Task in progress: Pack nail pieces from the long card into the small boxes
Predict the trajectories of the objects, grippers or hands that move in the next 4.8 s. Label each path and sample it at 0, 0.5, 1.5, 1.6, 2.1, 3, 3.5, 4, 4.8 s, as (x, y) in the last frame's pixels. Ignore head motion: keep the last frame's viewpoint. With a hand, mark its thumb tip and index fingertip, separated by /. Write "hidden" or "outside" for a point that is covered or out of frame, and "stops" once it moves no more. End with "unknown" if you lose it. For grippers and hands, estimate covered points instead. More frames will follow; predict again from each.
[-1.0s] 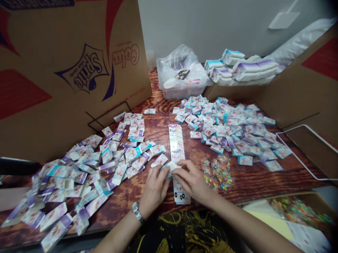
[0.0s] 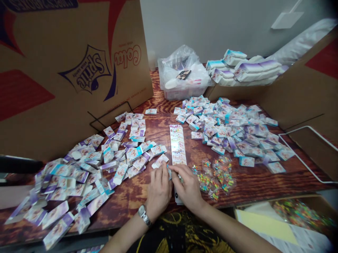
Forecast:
small white and blue box: (170, 171) (206, 137) hidden hidden hidden hidden hidden hidden hidden
small white and purple box: (160, 161) (160, 161) (160, 161) (160, 161) (160, 161) (160, 161) (160, 161) (166, 165) (166, 180)
nail sticker card: (178, 156) (178, 156) (175, 157) (175, 168) (170, 173) (178, 177) (195, 164) (196, 162) (194, 157)
left hand: (168, 178)/(166, 161) (167, 175)/(164, 161) (175, 179)/(170, 157) (175, 174)/(175, 166) (165, 163)/(169, 164) (173, 177)/(173, 173) (162, 176)/(165, 167) (163, 178)/(165, 170) (153, 179)/(168, 168)
right hand: (174, 174)/(167, 168) (208, 143)/(206, 140) (182, 164)/(174, 161) (185, 159)/(176, 157) (178, 187)/(171, 189) (186, 176)/(182, 176) (196, 165)/(194, 163) (197, 163)/(192, 158) (193, 159)/(192, 158)

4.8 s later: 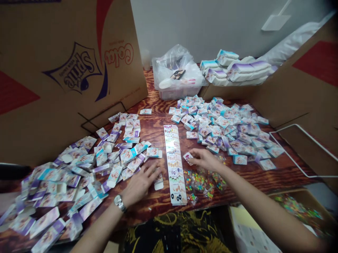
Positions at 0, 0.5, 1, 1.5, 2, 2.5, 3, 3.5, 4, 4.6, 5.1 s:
small white and purple box: (158, 182) (157, 185) (157, 184) (157, 181) (161, 178) (162, 177) (162, 177) (163, 175) (164, 174) (163, 173) (211, 129)
nail sticker card: (188, 157) (172, 173) (165, 181) hidden hidden hidden hidden hidden hidden hidden hidden
small clear bag of colorful pieces: hidden hidden (165, 182) (161, 177) (165, 173) (164, 173) (164, 172) hidden hidden hidden hidden
left hand: (148, 180)/(163, 169) (150, 182)/(162, 174) (158, 191)/(160, 177) (163, 188)/(161, 176) (160, 183)/(161, 171) (160, 182)/(162, 170) (160, 181)/(162, 168) (163, 181)/(164, 167) (162, 181)/(166, 169) (162, 179)/(161, 163) (171, 179)/(168, 161)
right hand: (188, 159)/(187, 158) (176, 175)/(173, 173) (170, 181)/(168, 181) (166, 183)/(162, 183) (168, 175)/(168, 170) (167, 175)/(167, 172) (168, 173)/(166, 170) (168, 178)/(161, 175) (169, 173)/(165, 169) (168, 175)/(161, 168) (205, 142)/(199, 138)

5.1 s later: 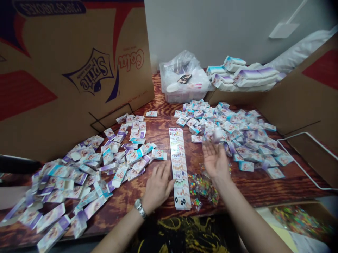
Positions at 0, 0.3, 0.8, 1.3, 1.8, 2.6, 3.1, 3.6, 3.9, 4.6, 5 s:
small white and blue box: (159, 155) (159, 155) (159, 155) (159, 155) (159, 155) (159, 155) (159, 155) (161, 160) (170, 166) (165, 180) (164, 183)
nail sticker card: (178, 157) (177, 157) (174, 169) (171, 174) (170, 178) (198, 155) (195, 158) (192, 161) (190, 164) hidden hidden
left hand: (176, 181)/(174, 163) (179, 188)/(180, 175) (174, 177)/(171, 166) (170, 172)/(174, 169) (172, 178)/(172, 173) (169, 176)/(169, 172) (152, 165)/(159, 157) (158, 161)/(166, 158) (168, 172)/(170, 160) (169, 184)/(170, 169) (172, 187)/(169, 176)
right hand: (212, 146)/(205, 142) (177, 163)/(175, 149) (182, 165)/(177, 163) (174, 182)/(171, 181) (174, 186)/(170, 181) (198, 155)/(198, 157) unknown

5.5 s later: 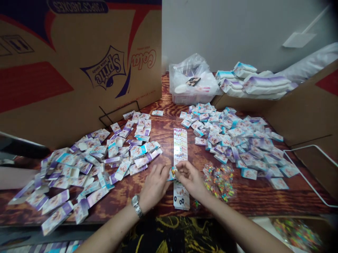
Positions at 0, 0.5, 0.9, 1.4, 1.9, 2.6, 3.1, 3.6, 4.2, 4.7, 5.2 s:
small white and blue box: (171, 175) (171, 174) (171, 173) (172, 171) (170, 170) (171, 172) (174, 171) (217, 148) stops
nail sticker card: hidden hidden hidden hidden hidden hidden (181, 154) (179, 156) (178, 165) (173, 171) (173, 178)
left hand: (168, 179)/(172, 167) (167, 177)/(172, 166) (168, 177)/(172, 166) (170, 178)/(173, 166) (169, 178)/(174, 169) (170, 177)/(171, 162) (174, 177)/(171, 158) (180, 187)/(181, 174) (173, 169)/(173, 173) (174, 172)/(177, 168) (174, 176)/(175, 171)
right hand: (175, 172)/(176, 168) (175, 173)/(174, 167) (174, 172)/(174, 167) (177, 175)/(173, 173) (176, 173)/(174, 168) (175, 171)/(171, 168) (178, 171)/(177, 163) (179, 163)/(176, 150) (187, 158)/(182, 156) (177, 175)/(173, 171) (178, 183)/(172, 177)

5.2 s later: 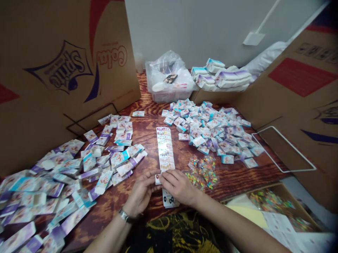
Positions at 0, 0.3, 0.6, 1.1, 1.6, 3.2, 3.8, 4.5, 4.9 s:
small white and blue box: (135, 150) (135, 150) (135, 150) (135, 150) (135, 150) hidden (141, 173) (155, 187) (156, 185)
nail sticker card: (159, 179) (165, 177) (183, 166) (188, 159) (184, 159) (183, 170) (174, 168) (165, 179) hidden
left hand: (160, 177)/(161, 172) (165, 179)/(166, 172) (165, 175)/(168, 171) (163, 177)/(165, 172) (177, 171)/(181, 167) (128, 191)/(130, 181) (138, 169)/(146, 175) (151, 172)/(164, 184) (152, 172)/(164, 179)
right hand: (165, 184)/(159, 179) (173, 183)/(166, 178) (187, 164)/(186, 165) (189, 160)/(188, 161) (183, 159)/(184, 159) (183, 174)/(179, 168) (176, 173)/(170, 167) (173, 187)/(163, 190) (172, 181)/(164, 180)

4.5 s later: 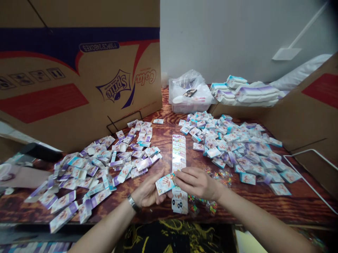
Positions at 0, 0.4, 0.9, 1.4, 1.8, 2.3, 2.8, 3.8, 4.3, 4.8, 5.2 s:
small white and blue box: (165, 184) (167, 182) (168, 176) (167, 175) (167, 171) (164, 175) (164, 175) (168, 168) (170, 169) (169, 165) (167, 166)
small clear bag of colorful pieces: (174, 176) (174, 173) (178, 168) (177, 164) (172, 165) (176, 165) (174, 168) (170, 166) hidden hidden hidden
left hand: (164, 170)/(174, 183) (164, 170)/(174, 179) (168, 166)/(172, 175) (166, 164)/(170, 173) (167, 165)/(170, 171) (165, 166)/(169, 173) (165, 164)/(170, 171) (162, 174)/(169, 161) stops
right hand: (182, 184)/(172, 184) (181, 179)/(174, 177) (177, 170)/(174, 163) (174, 168)/(174, 162) (174, 170)/(177, 170) (175, 170)/(175, 168) (171, 172)/(173, 171) (172, 168)/(170, 170) (172, 169)/(172, 162) (174, 168)/(170, 168) (170, 166)/(168, 164)

